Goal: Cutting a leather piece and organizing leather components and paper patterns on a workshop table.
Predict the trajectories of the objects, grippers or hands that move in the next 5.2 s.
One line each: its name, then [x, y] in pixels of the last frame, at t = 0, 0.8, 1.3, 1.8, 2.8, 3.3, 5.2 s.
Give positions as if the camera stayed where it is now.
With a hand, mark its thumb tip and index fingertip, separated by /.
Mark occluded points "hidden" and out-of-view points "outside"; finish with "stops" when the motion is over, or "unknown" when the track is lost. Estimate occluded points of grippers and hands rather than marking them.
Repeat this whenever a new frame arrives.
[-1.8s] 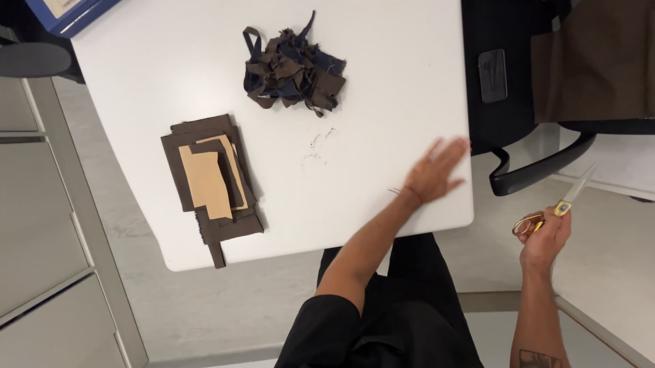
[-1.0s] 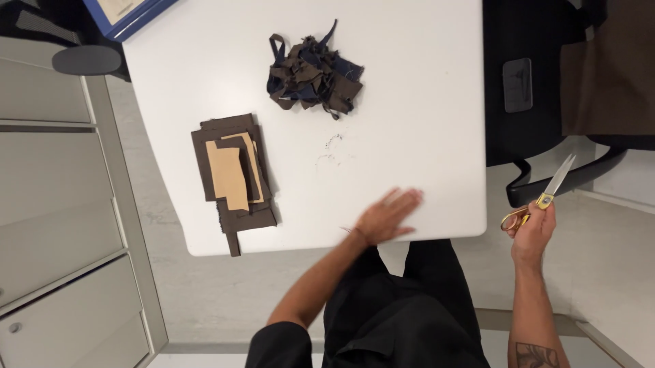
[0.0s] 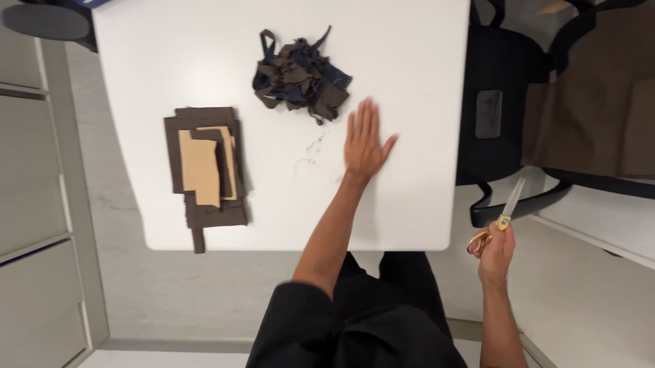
gold-handled scissors: [503, 222] [337, 189] [285, 192] [304, 183] stops
folded rectangular brown piece: [640, 128] [640, 128] [640, 128] [640, 128] [640, 128] outside [581, 135]
left hand: [399, 137]/[375, 105] [271, 232]/[260, 213] [203, 275]/[224, 241] [217, 247]/[249, 216] [323, 307]/[326, 310] [354, 302]/[357, 306] [555, 202]/[550, 144]
right hand: [496, 224]/[491, 228] [330, 200]/[341, 189] [279, 204]/[289, 190] [249, 284]/[233, 250] [619, 186]/[633, 182] [640, 167]/[642, 142] unknown

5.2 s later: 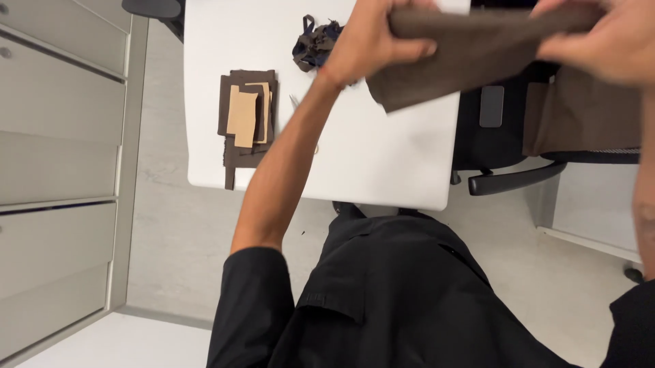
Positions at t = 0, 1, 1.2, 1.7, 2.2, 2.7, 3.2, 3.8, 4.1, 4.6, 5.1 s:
folded rectangular brown piece: [476, 51] [396, 143] [396, 147] [396, 143] [396, 144] [364, 139] stops
bunch of small paper patterns and brown pieces: [248, 114] [248, 114] [248, 114] [248, 114] [248, 114] [248, 114] [245, 124] [244, 121] [242, 119] [245, 121] [235, 121]
left hand: [429, 57]/[426, 20] [375, 163]/[371, 146] [377, 135]/[369, 116] [360, 134]/[339, 116] [347, 152]/[327, 133] [242, 130]/[210, 124] [249, 136]/[222, 127] [246, 136]/[224, 128] [246, 140]/[214, 121] [252, 142]/[222, 124] [249, 139]/[221, 122]

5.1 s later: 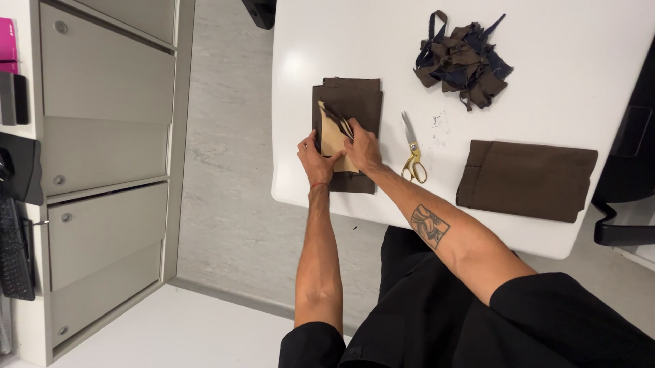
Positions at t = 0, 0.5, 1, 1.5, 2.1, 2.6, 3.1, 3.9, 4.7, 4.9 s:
bunch of small paper patterns and brown pieces: [337, 135] [429, 154] [573, 216] [580, 203] [612, 214] [636, 164] stops
left hand: [347, 154]/[314, 131] [387, 175]/[379, 155] [518, 211]/[511, 197] [517, 205]/[512, 200] [494, 239]/[481, 242] [473, 237]/[468, 235] [514, 237]/[510, 236] [579, 250]/[570, 240] outside outside
right hand: [344, 138]/[351, 120] [426, 154]/[422, 134] [547, 201]/[533, 180] [549, 184]/[545, 163] [538, 205]/[544, 189] [614, 194]/[619, 184] outside unknown

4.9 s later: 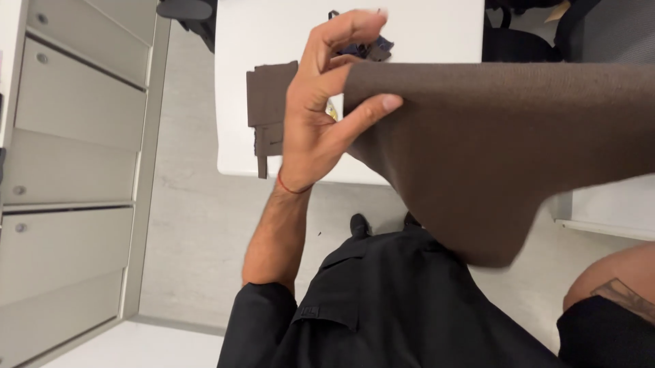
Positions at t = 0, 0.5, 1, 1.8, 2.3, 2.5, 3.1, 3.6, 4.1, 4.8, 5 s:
large irregular brown piece: [491, 138] [481, 97] [429, 94] [390, 149] [388, 156] [389, 159] [393, 164] [395, 165] [404, 165] [376, 158] [414, 217]
left hand: [399, 106]/[396, 85] [365, 102]/[349, 91] [365, 3]/[316, 14] [356, 173]/[357, 170] [367, 192]/[360, 183] [367, 187]/[354, 191] [407, 196]/[395, 198] [395, 186]/[386, 187] [379, 183]/[342, 179] [399, 200]/[363, 157] [392, 196]/[377, 169]

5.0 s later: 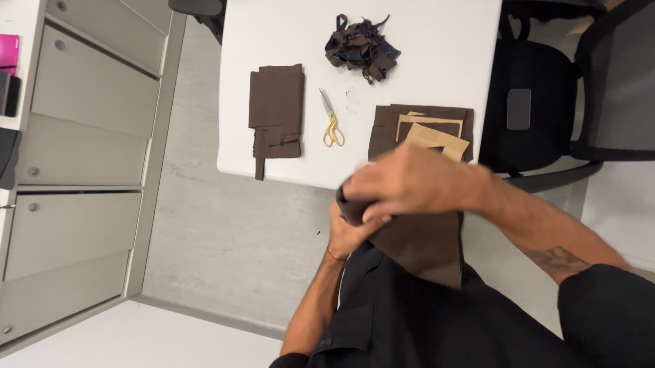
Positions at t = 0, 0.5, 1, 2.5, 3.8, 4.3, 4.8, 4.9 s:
folded rectangular brown piece: [389, 128] [389, 128] [389, 128] [387, 120] [417, 100] [391, 157] stops
bunch of small paper patterns and brown pieces: [433, 136] [433, 136] [433, 136] [424, 133] [467, 117] [432, 166] [424, 167] [425, 169]
large irregular brown piece: [414, 235] [412, 198] [421, 174] [415, 207] [403, 179] [364, 166] [363, 156] [364, 156]
left hand: [389, 222]/[376, 191] [379, 191]/[366, 150] [369, 203]/[364, 164] [396, 208]/[395, 198] [379, 166]/[370, 150] [368, 154]/[368, 148] [373, 155]/[361, 145] [373, 156]/[359, 143]
right hand: [368, 216]/[362, 195] [414, 172]/[400, 135] [476, 151]/[463, 141] [431, 136]/[473, 119] [480, 114]/[485, 91] [441, 159]/[462, 142] [442, 151]/[470, 141] [449, 148]/[482, 137]

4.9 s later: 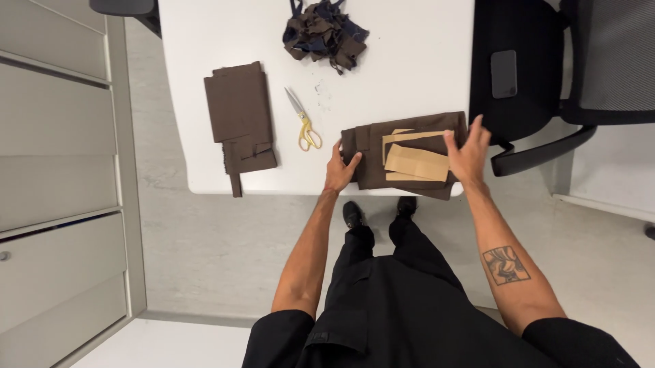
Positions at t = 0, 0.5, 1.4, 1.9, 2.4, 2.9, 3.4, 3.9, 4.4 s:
folded rectangular brown piece: [376, 154] [378, 151] [385, 126] stops
bunch of small paper patterns and brown pieces: [417, 156] [415, 154] [428, 137] stops
large irregular brown piece: [350, 148] [354, 153] [360, 119] stops
left hand: [361, 154]/[343, 139] [340, 166]/[337, 148] [349, 87]/[330, 70] [357, 138]/[340, 124] [347, 222]/[347, 215] [381, 261]/[387, 273] [404, 269]/[409, 271] [404, 259]/[403, 259] [360, 211]/[360, 208]
right hand: [441, 135]/[475, 117] [415, 151]/[427, 128] [505, 129]/[509, 106] [451, 94]/[463, 70] [390, 54]/[392, 42] outside outside unknown

